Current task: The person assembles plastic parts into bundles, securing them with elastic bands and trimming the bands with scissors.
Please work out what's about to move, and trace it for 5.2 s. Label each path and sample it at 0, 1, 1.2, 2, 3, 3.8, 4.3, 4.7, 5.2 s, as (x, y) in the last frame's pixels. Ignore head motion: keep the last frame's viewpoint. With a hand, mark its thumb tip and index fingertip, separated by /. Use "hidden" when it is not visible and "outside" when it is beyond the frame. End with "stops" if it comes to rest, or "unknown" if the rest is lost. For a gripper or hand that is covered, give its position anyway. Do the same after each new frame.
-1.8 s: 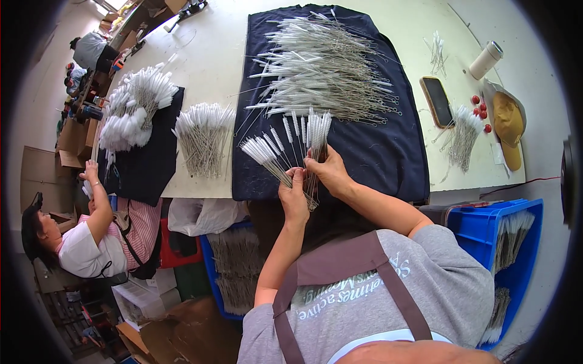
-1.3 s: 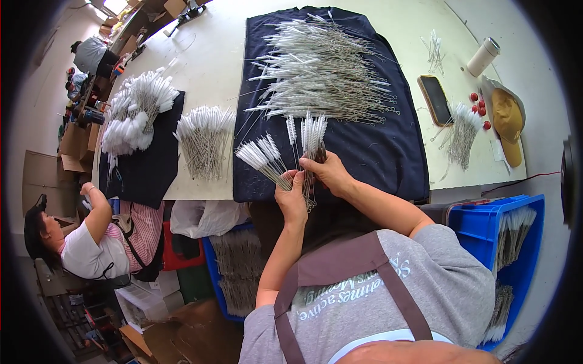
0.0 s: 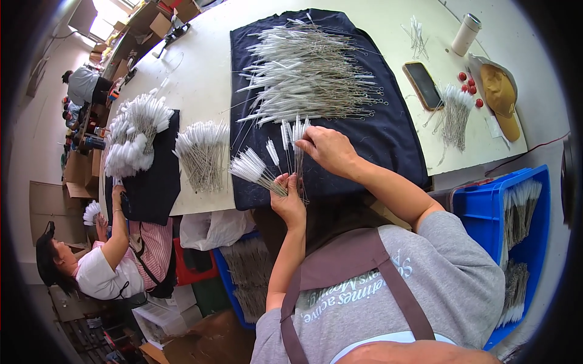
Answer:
bundle of white wire brushes: (278, 164) (290, 150) (277, 152) (275, 159) (268, 175) stops
left hand: (293, 175)/(288, 174) (308, 171)/(311, 165) (299, 171)/(298, 167) (296, 184)/(294, 178) (284, 201)/(278, 197) (284, 205)/(278, 199) stops
right hand: (301, 143)/(310, 142) (294, 164)/(301, 152) (288, 174)/(298, 145) (288, 166)/(287, 162) (301, 137)/(303, 123) (304, 142)/(304, 126) (306, 144)/(306, 127) stops

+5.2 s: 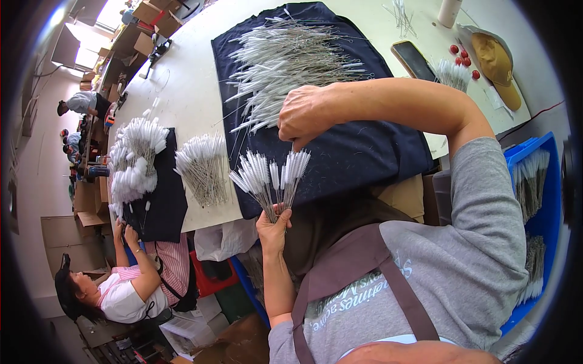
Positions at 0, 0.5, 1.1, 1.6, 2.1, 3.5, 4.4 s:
bundle of white wire brushes: (273, 182) (274, 182) (268, 179) (264, 176) (271, 168) (327, 152) (449, 75)
right hand: (302, 150)/(301, 133) (301, 152)/(300, 134) (299, 152)/(299, 134) (302, 162)/(307, 142) (285, 169)/(290, 163) (329, 170)/(336, 166) (444, 77)/(463, 73)

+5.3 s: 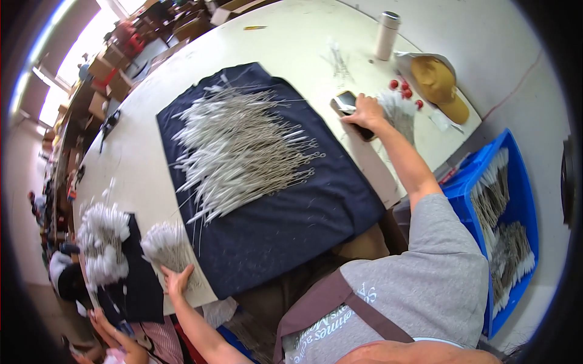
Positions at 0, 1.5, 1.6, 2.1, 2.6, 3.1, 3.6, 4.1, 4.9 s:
thick bundle of white wire brushes: (169, 250) (169, 250) (169, 250) (175, 240) (177, 243) (178, 243) (179, 240) (179, 219) (221, 257)
left hand: (193, 267)/(158, 264) (174, 258)/(166, 266) (171, 260)/(161, 269) (183, 253)/(173, 254) (170, 246)/(180, 246) (181, 251)/(165, 263) (182, 250)/(163, 257) (175, 256)/(160, 256) (234, 261)/(208, 249)
right hand: (346, 119)/(364, 100) (241, 242)/(235, 238) (205, 258)/(209, 257) (173, 251)/(182, 255) (176, 252)/(180, 253) (180, 254)/(186, 251) (185, 251)/(191, 249) (186, 237)/(194, 236) (235, 266)/(236, 262)

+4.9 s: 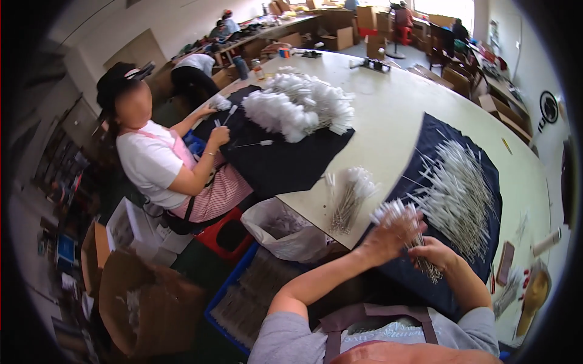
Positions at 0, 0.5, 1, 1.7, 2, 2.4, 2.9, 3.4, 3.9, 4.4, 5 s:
thick bundle of white wire brushes: (407, 235) (413, 208) (406, 218) (394, 235) (430, 272) (433, 268) (392, 242) (378, 238) (379, 234) (381, 232) (385, 234)
red-handled thread snips: (492, 278) (492, 278) (492, 278) (492, 278) (492, 278) (492, 278) (490, 270) (457, 259) (403, 239) (409, 239) (409, 243)
left hand: (405, 246)/(420, 222) (409, 226)/(409, 213) (397, 234)/(399, 219) (409, 238)/(406, 230) (429, 292)/(437, 253) (423, 278)/(429, 274) (396, 266)/(397, 254) (386, 261)/(383, 254) (384, 253)/(380, 241) (385, 249)/(385, 240) (388, 252)/(384, 245)
right hand: (412, 250)/(410, 249) (427, 208)/(423, 166) (375, 233)/(375, 203) (395, 258)/(398, 211) (413, 263)/(419, 253) (444, 263)/(449, 248) (489, 277)/(492, 275) (418, 252)/(418, 248) (390, 239)/(390, 239) stops

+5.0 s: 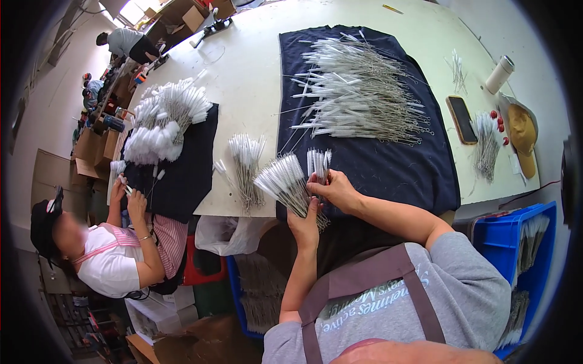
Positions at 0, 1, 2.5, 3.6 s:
thick bundle of white wire brushes: (293, 186) (299, 171) (316, 182) (289, 195)
red-handled thread snips: (326, 177) (333, 180) (351, 170) (320, 152)
left hand: (313, 198)/(306, 192) (324, 183)/(323, 176) (339, 201)/(336, 192) (317, 211)/(309, 204)
right hand: (308, 187)/(310, 183) (322, 186)/(331, 172) (336, 187)/(337, 183) (327, 155)/(327, 139)

